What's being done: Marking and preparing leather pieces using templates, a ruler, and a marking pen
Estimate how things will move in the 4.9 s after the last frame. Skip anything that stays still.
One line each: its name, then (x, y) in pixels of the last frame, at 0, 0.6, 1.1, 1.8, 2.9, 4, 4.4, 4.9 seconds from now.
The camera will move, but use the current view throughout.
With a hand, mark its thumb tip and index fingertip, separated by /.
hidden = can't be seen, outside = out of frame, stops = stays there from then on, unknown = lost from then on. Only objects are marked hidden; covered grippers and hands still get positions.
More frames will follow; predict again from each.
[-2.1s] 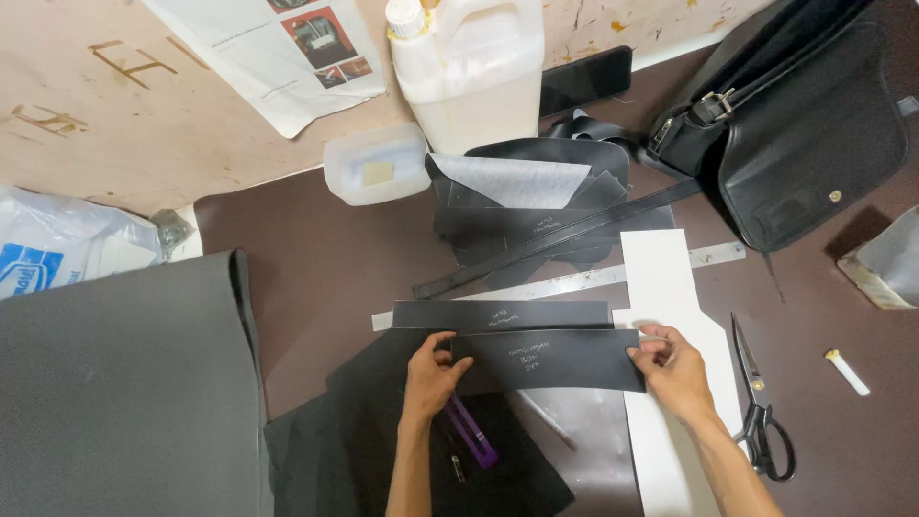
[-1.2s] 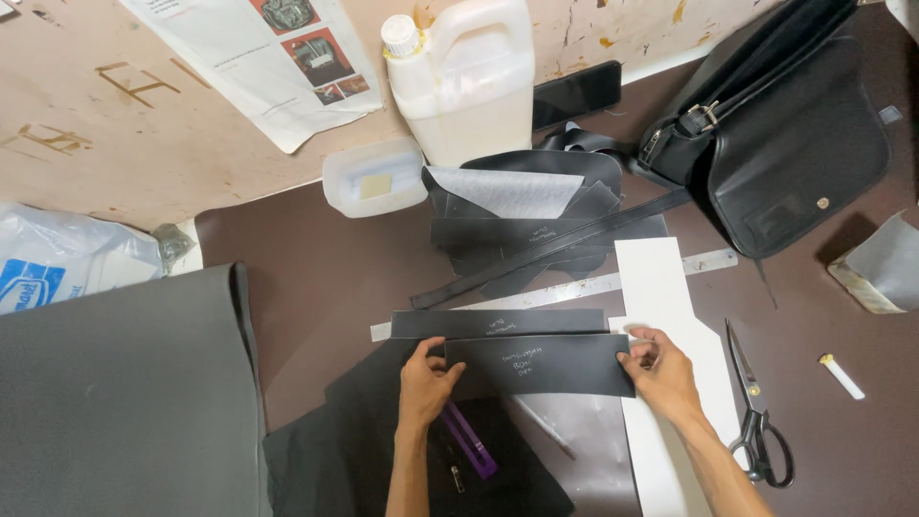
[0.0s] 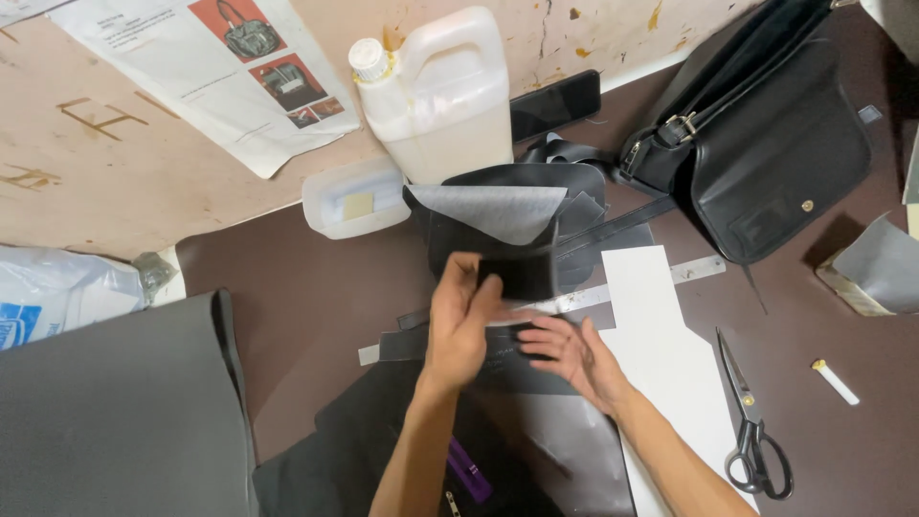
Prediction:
long black leather strip with writing: (517, 273) (516, 349) stops
black leather strip with gray backing: hidden hidden (503, 256) (500, 251) (489, 273) (519, 403) (562, 443) (565, 424)
left hand: (485, 284)/(487, 276) (399, 356)/(392, 359) (499, 270)/(494, 253) (452, 236)/(454, 230) (478, 275)/(452, 232) (514, 404)/(512, 382) (543, 475)/(536, 446) (464, 402)/(452, 398)
right hand: (590, 316)/(533, 320) (604, 342)/(613, 325) (638, 354)/(638, 346) (642, 355)/(640, 350) (631, 342)/(632, 319) (587, 462)/(586, 448) (572, 476)/(572, 370) (649, 443)/(645, 434)

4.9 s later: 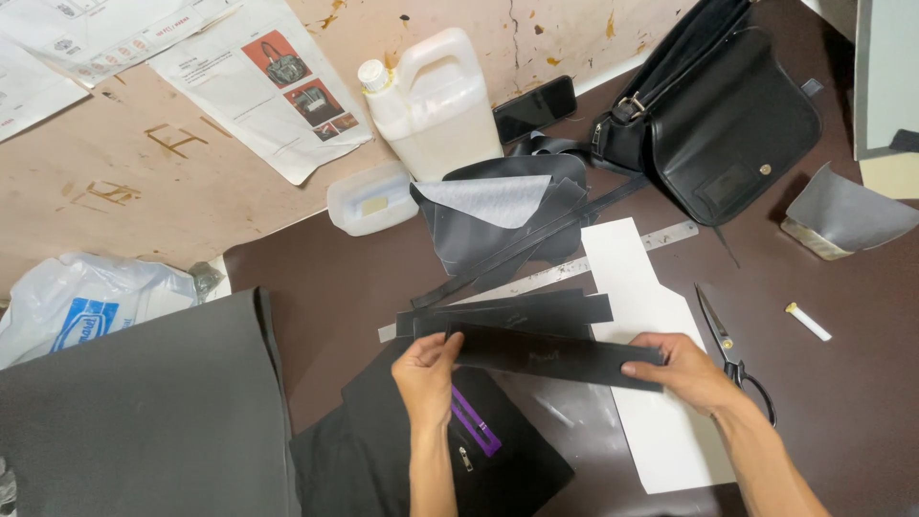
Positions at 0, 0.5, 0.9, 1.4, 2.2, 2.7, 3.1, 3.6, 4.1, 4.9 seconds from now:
black leather strip with gray backing: (549, 358) (577, 330) (622, 344) (636, 357) (642, 384) (642, 384) (642, 384) (644, 372) (665, 366) (661, 399)
left hand: (458, 336)/(450, 336) (498, 361)/(498, 358) (618, 442)/(618, 417) (633, 437)/(634, 428) (618, 436)/(630, 433) (580, 434)/(601, 422) (589, 452)/(579, 474) (635, 455)/(633, 441) (697, 427)/(692, 427) (699, 421)/(659, 395)
right hand: (623, 370)/(621, 364) (664, 329)/(655, 320) (684, 319)/(692, 310) (675, 393)/(666, 398) (628, 506)/(600, 436) (591, 503)/(587, 448) (633, 472)/(630, 447) (651, 460)/(684, 418) (686, 450)/(692, 407) (902, 260)/(891, 228)

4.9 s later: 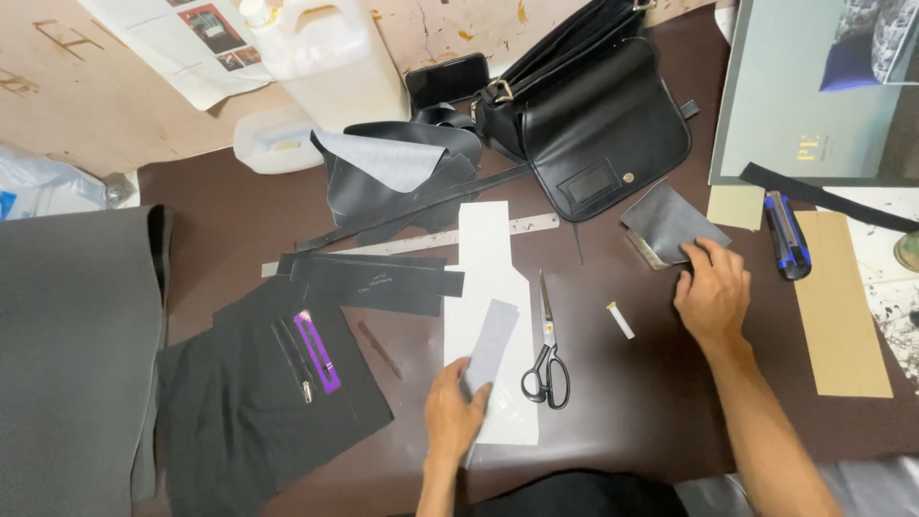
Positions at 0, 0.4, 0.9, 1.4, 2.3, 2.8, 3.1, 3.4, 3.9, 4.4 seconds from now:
black leather strip with gray backing: (482, 368) (480, 370) (480, 370) (482, 365) (486, 355) (487, 354) (488, 356) (468, 368) (469, 362) (489, 340)
gray glue-stained leather scrap: (672, 223) (661, 233) (786, 220) (781, 311) (787, 331) stops
black-handled scissors: (549, 345) (549, 345) (549, 345) (549, 345) (549, 345) (549, 345) (549, 345) (549, 345) (570, 347) (547, 347)
left hand: (487, 386)/(464, 359) (661, 286)/(609, 208) (660, 267)/(621, 191) (566, 291)/(558, 260) (498, 369)/(475, 341) (498, 367)/(477, 341) (498, 368)/(478, 347) (479, 357)/(458, 342) (466, 345)/(465, 340) (493, 340)/(491, 317)
right hand: (689, 276)/(685, 246) (676, 264)/(672, 258) (820, 204)/(829, 201) (801, 338)/(831, 341) (616, 335)/(649, 302) (629, 330)/(643, 311) (643, 322)/(654, 308) (562, 342)/(579, 314) (571, 363)/(575, 321) (668, 266)/(663, 244)

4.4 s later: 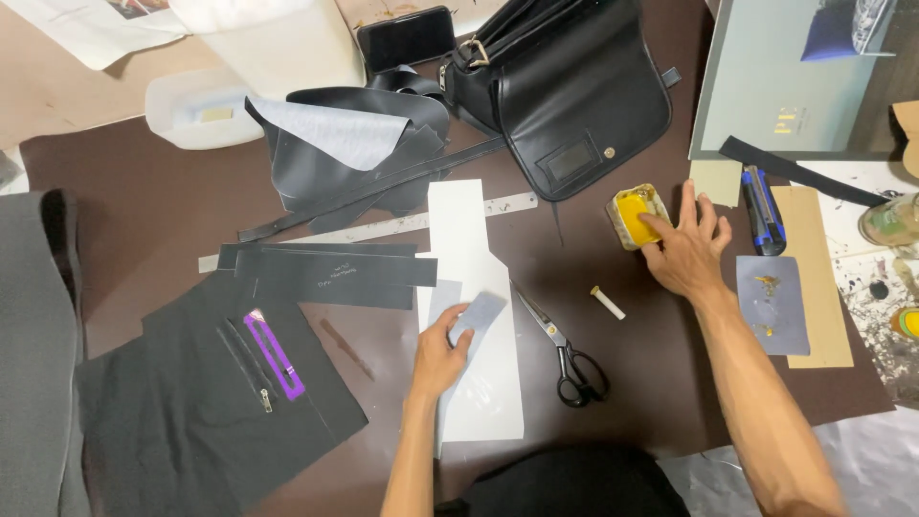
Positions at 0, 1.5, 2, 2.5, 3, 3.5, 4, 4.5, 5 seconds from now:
black leather strip with gray backing: (467, 333) (441, 372) (436, 370) (436, 370) (436, 370) (436, 370) (442, 358) (451, 351) (450, 350)
white glue applicator stick: (607, 303) (612, 301) (561, 340) (531, 368) (530, 371) (530, 371) (644, 243) (644, 206) (637, 210)
left hand: (472, 334)/(468, 309) (512, 308)/(510, 293) (507, 353)/(508, 345) (509, 369)/(507, 358) (515, 373)/(515, 364) (517, 372)/(514, 367) (463, 372)/(453, 351) (452, 368)/(450, 352) (453, 368)/(453, 353)
right hand: (649, 245)/(643, 222) (614, 299)/(615, 307) (566, 346)/(557, 335) (533, 365)/(523, 358) (530, 369)/(522, 365) (532, 366)/(521, 361) (657, 244)/(658, 242) (658, 202)/(654, 195) (648, 208)/(649, 199)

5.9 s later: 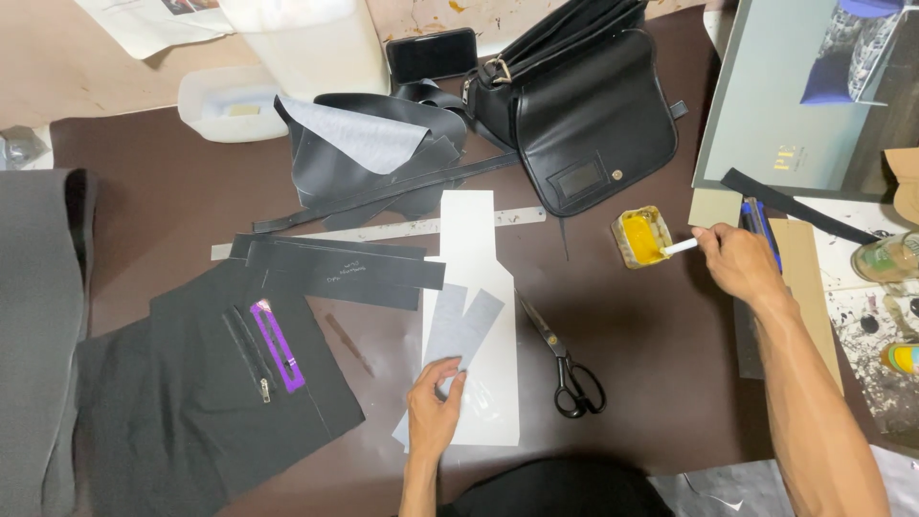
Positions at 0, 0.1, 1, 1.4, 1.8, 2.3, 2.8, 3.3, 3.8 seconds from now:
black leather strip with gray backing: (459, 355) (459, 355) (453, 355) (447, 357) (440, 363) (442, 361) (447, 365) stops
white glue applicator stick: (679, 247) (679, 249) (620, 259) (544, 275) (510, 277) (484, 281) (485, 284) (484, 291) (484, 292)
left hand: (461, 374)/(462, 361) (460, 375)/(462, 361) (459, 364)/(461, 351) (481, 339)/(473, 322) (470, 342)/(462, 328) (478, 338)/(476, 321) stops
right hand: (697, 228)/(708, 256) (695, 231)/(709, 257) (635, 263)/(631, 253) (552, 273)/(553, 261) (512, 281)/(508, 264) (483, 282)/(482, 271) (485, 286)/(482, 275) (484, 295)/(482, 286) (482, 299)/(479, 288)

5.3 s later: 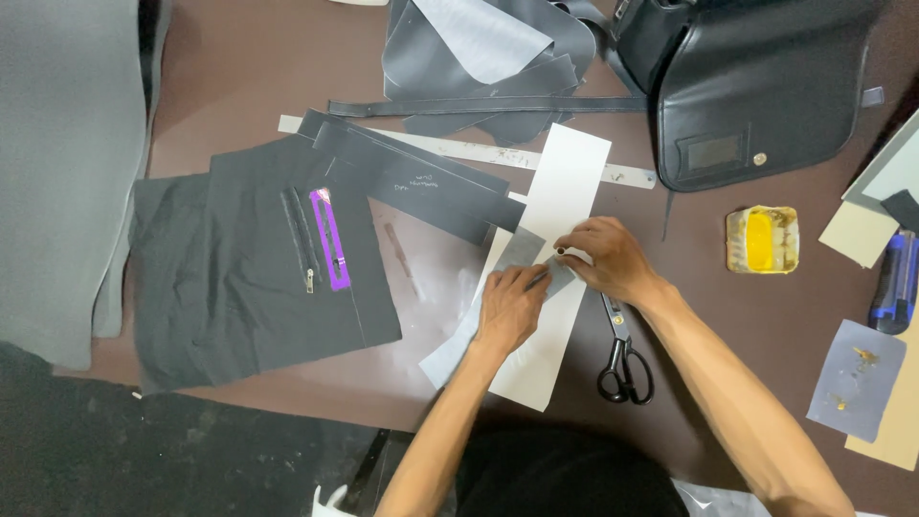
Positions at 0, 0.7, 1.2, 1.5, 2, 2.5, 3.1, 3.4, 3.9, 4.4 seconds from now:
white glue applicator stick: (561, 253) (557, 250) (576, 267) (574, 255) (570, 261) (585, 259) (583, 266) (578, 254) (556, 259) (553, 254)
right hand: (564, 257)/(558, 244) (558, 255)/(554, 243) (574, 274)/(569, 262) (572, 262)/(572, 248) (565, 269)/(560, 256) (585, 267)/(585, 254) (578, 276)/(580, 261) (575, 262)/(576, 251) (558, 264)/(557, 252) (553, 259)/(554, 251)

